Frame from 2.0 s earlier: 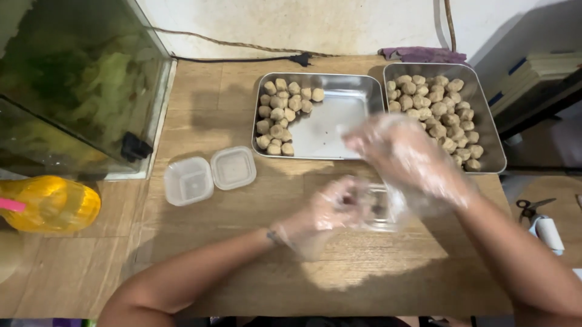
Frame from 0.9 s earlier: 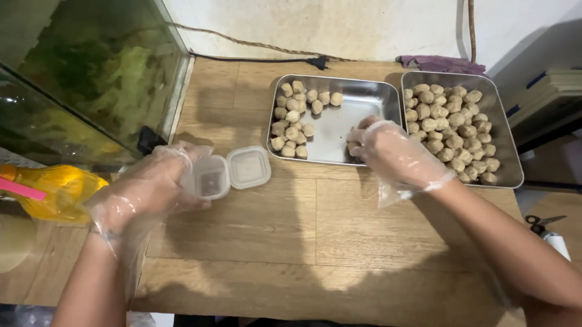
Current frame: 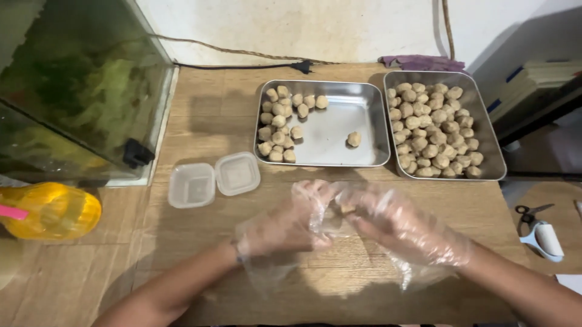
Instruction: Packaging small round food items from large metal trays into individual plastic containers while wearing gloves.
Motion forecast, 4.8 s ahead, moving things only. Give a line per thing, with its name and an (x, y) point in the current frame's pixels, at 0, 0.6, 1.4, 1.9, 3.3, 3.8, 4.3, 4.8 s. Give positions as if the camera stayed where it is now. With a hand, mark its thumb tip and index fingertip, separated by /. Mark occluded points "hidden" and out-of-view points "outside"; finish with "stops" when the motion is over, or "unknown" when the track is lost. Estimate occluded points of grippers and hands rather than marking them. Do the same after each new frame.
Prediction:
clear plastic container: (338, 211) (338, 197) (338, 197) (339, 198) (337, 201) (345, 202) stops
clear plastic lid: (237, 174) (237, 174) (237, 174) (237, 174) (237, 174) (241, 174) (247, 169) (352, 195)
round beige food ball: (354, 139) (351, 136) (346, 193) (346, 193) (346, 193) (346, 193) (346, 193) hidden
round beige food ball: (321, 102) (321, 102) (318, 101) (331, 182) (331, 208) stops
left hand: (327, 248)/(336, 203) (332, 233)/(339, 213) (326, 227)/(333, 208) (329, 224)/(336, 192) (325, 222)/(324, 203) (252, 206)/(243, 155) (232, 241)/(257, 151) (364, 231)/(344, 171)
right hand: (372, 217)/(358, 202) (349, 156)/(351, 145) (324, 114)/(322, 111) (367, 163)/(371, 160) (351, 206)/(331, 205) (361, 205)/(354, 188) (360, 209)/(356, 187) (355, 215)/(342, 161)

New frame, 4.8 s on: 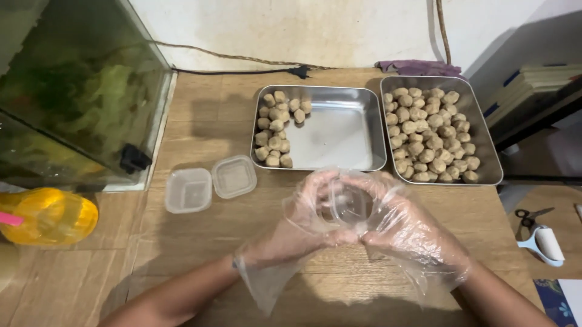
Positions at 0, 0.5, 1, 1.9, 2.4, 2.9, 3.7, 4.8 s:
clear plastic container: (349, 208) (335, 207) (381, 232) hidden hidden hidden hidden hidden
clear plastic lid: (346, 201) (336, 203) (382, 226) hidden hidden hidden hidden hidden
clear plastic container: (188, 191) (188, 191) (188, 191) (190, 193) (191, 185) (293, 215) (339, 235) (339, 235)
left hand: (358, 237)/(338, 177) (319, 205)/(324, 203) (380, 237)/(380, 213) (197, 237)/(193, 188) (193, 216)/(200, 173) (242, 207)/(271, 191) (289, 146)/(282, 148) (314, 168)/(332, 159)
right hand: (350, 220)/(336, 167) (344, 211)/(332, 175) (337, 146)/(328, 129) (347, 160)/(343, 161) (407, 182)/(402, 175) (378, 163)/(392, 188) (350, 161)/(366, 186) (353, 163)/(366, 189)

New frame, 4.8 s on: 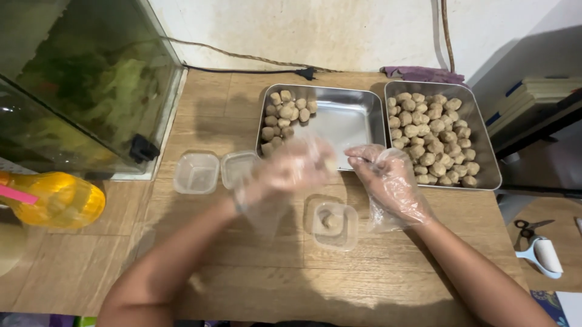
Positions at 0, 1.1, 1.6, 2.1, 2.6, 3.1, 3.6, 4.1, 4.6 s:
clear plastic container: (335, 225) (335, 225) (335, 225) (335, 225) (335, 225) (335, 225) (330, 253) (326, 231) (325, 232)
round beige food ball: (333, 221) (333, 221) (333, 221) (333, 221) (333, 221) (333, 221) (329, 234) (327, 242) (332, 241)
round beige food ball: (329, 163) hidden (317, 252) (317, 252) (317, 252) (317, 252) (313, 263) (312, 239) (316, 238)
round beige food ball: hidden (338, 220) (323, 238) (323, 238) (323, 238) (323, 238) (317, 229) (312, 223) (316, 222)
left hand: (315, 163)/(332, 155) (337, 219)/(318, 231) (287, 139)/(283, 146) (287, 166)/(312, 155) (318, 217)/(327, 215) (208, 169)/(217, 167) (211, 203)/(203, 181) (244, 192)/(230, 180) (239, 202)/(254, 147)
right hand: (353, 160)/(365, 185) (351, 161)/(355, 181) (350, 163)/(361, 188) (350, 162)/(359, 185) (366, 140)/(349, 149) (329, 219)/(320, 216) (344, 269)/(310, 240) (341, 226)/(313, 199) (398, 210)/(337, 182)

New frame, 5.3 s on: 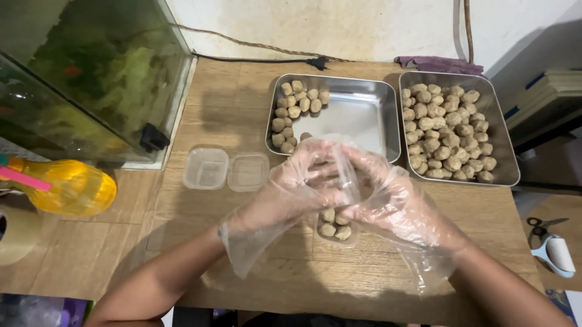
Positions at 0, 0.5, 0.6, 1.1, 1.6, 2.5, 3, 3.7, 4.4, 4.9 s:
clear plastic container: (337, 225) (334, 223) (334, 223) (431, 251) hidden hidden hidden hidden hidden hidden
clear plastic lid: (344, 177) (334, 219) (334, 219) (430, 246) hidden hidden hidden hidden hidden hidden
clear plastic container: (206, 168) (206, 168) (206, 168) (206, 168) (206, 167) (206, 164) (204, 195) (207, 153) (202, 146) (225, 136)
clear plastic container: hidden hidden hidden hidden hidden hidden (204, 198) (208, 157) (204, 149) (216, 146)
round beige food ball: (306, 137) (306, 137) (306, 137) (306, 137) (306, 137) (306, 137) (305, 140) (348, 137) (355, 136) (355, 128)
left hand: (337, 204)/(334, 146) (317, 204)/(316, 198) (321, 218)/(318, 205) (428, 249)/(413, 238) (250, 203)/(244, 129) (209, 190)/(211, 139) (199, 175)/(197, 156) (204, 140)/(200, 145) (194, 124)/(191, 130) (226, 129)/(232, 121)
right hand: (338, 215)/(336, 141) (351, 257)/(340, 236) (344, 251)/(324, 198) (319, 57)/(323, 49) (349, 129)/(352, 125) (379, 166)/(393, 192) (312, 155)/(310, 148) (340, 145)/(340, 136) (344, 140)/(341, 132) (344, 136)/(338, 124)

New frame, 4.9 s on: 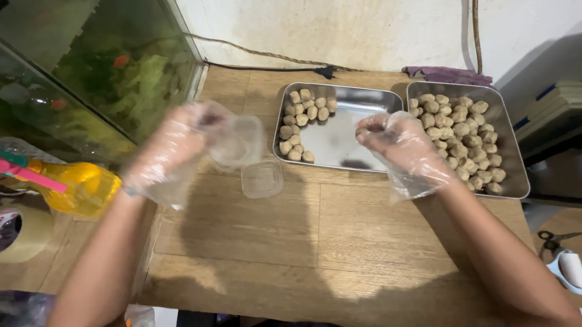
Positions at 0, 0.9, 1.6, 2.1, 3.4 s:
clear plastic container: (236, 141) (347, 225) stops
clear plastic lid: (262, 179) (262, 179) (262, 179) (262, 179) (286, 172)
round beige food ball: (363, 135) (353, 237) stops
round beige food ball: hidden hidden (350, 217) hidden (336, 230)
left hand: (236, 134)/(242, 126) (321, 168)/(314, 166) (289, 152)/(292, 156) (338, 237)/(335, 237) (301, 181)/(299, 182)
right hand: (352, 143)/(346, 131) (306, 156)/(313, 153) (363, 222)/(347, 216) (345, 147)/(338, 140) (366, 195)/(375, 194)

